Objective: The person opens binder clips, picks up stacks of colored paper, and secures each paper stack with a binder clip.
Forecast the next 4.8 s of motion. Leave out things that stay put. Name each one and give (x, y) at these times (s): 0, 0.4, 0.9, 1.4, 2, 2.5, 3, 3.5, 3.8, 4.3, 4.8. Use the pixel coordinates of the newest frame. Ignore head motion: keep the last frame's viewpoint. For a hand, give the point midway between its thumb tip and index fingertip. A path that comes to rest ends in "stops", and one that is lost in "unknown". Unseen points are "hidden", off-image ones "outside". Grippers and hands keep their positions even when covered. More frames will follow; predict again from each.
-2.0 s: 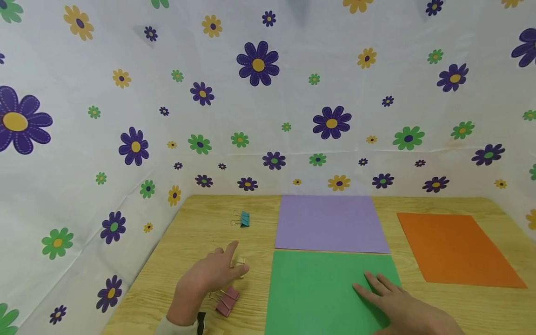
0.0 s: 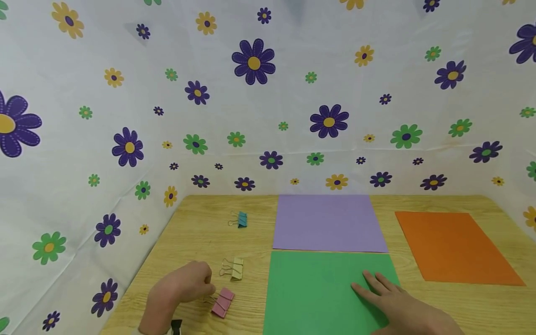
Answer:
pink binder clip: (222, 302) (222, 302) (219, 290) (220, 294) (219, 293) (220, 293) (220, 293) (221, 294) (222, 287) (224, 237) (227, 225)
left hand: (204, 284) (206, 283) (209, 271) (211, 277) (211, 276) (211, 277) (213, 281) (215, 282) (209, 271) (209, 235) (212, 230)

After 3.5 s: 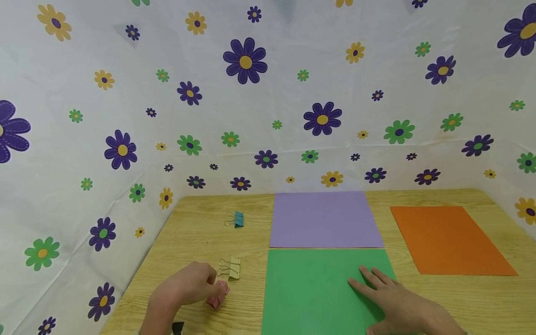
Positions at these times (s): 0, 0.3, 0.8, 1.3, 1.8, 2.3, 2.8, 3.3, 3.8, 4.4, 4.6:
pink binder clip: (219, 294) (219, 287) (220, 237) (223, 225) (219, 218) (216, 215) (197, 211) (196, 192) (204, 195) (208, 199) (208, 199)
left hand: (211, 283) (206, 271) (205, 236) (208, 231) (206, 226) (203, 224) (191, 221) (193, 205) (198, 206) (200, 209) (201, 209)

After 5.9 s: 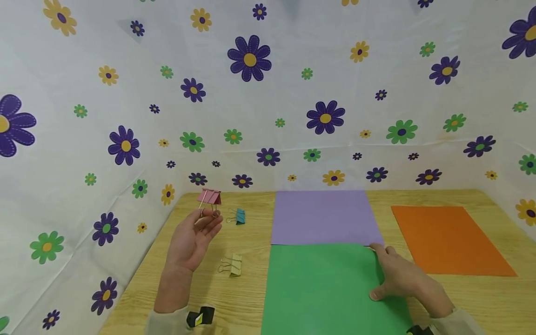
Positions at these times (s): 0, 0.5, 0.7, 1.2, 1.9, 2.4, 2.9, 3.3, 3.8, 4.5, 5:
green paper stack: (330, 292) (330, 293) (330, 293) (330, 293) (330, 288) (328, 284) (331, 266) (336, 244) (332, 222) (348, 215) (350, 210)
right hand: (354, 263) (354, 260) (354, 259) (363, 253) (359, 252) (356, 240) (361, 224) (369, 210) (374, 194) (393, 187) (396, 186)

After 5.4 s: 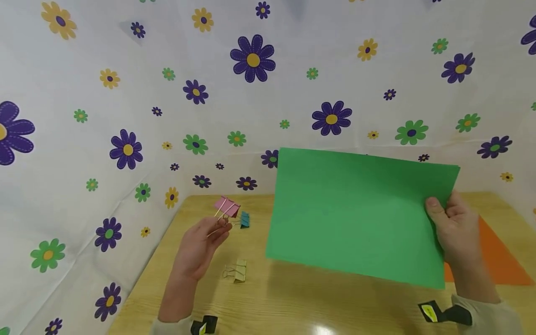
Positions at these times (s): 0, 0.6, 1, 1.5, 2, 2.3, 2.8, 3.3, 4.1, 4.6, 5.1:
pink binder clip: (228, 207) (237, 214) (239, 216) (242, 217) (241, 217) (243, 217) (246, 220) (252, 225) (256, 226) (259, 228) (260, 229)
green paper stack: (361, 213) (360, 216) (359, 219) (359, 219) (360, 218) (359, 220) (356, 223) (354, 226) (353, 228) (344, 230) (337, 232)
left hand: (215, 218) (218, 218) (218, 219) (220, 218) (219, 217) (220, 219) (223, 221) (228, 223) (231, 224) (234, 225) (236, 226)
right hand: (410, 191) (406, 193) (404, 193) (405, 192) (406, 192) (405, 192) (400, 193) (397, 195) (395, 195) (387, 197) (379, 199)

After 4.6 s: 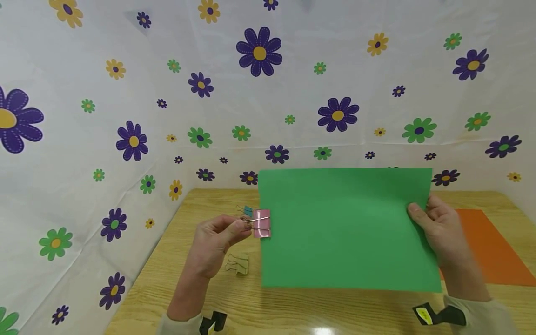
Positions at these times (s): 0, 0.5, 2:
pink binder clip: (262, 223) (263, 225) (267, 240)
left hand: (237, 220) (239, 221) (246, 236)

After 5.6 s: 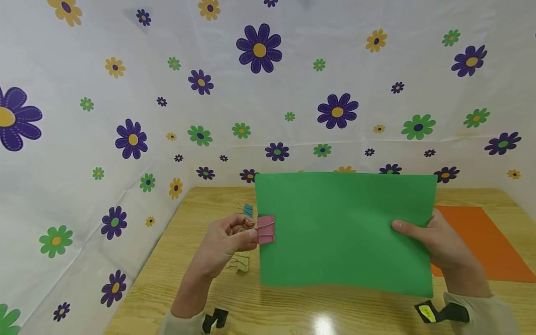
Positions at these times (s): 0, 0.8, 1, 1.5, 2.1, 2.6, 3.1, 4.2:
pink binder clip: (265, 229) (264, 230) (264, 229) (266, 232) (272, 241) (275, 251) (277, 260) (280, 265)
green paper stack: (346, 230) (342, 231) (341, 232) (342, 237) (347, 244) (349, 255) (348, 267) (346, 273)
left hand: (248, 226) (246, 225) (247, 225) (249, 226) (254, 234) (257, 245) (259, 252) (264, 260)
right hand: (376, 208) (374, 210) (374, 210) (375, 216) (381, 222) (383, 228) (380, 238) (385, 264)

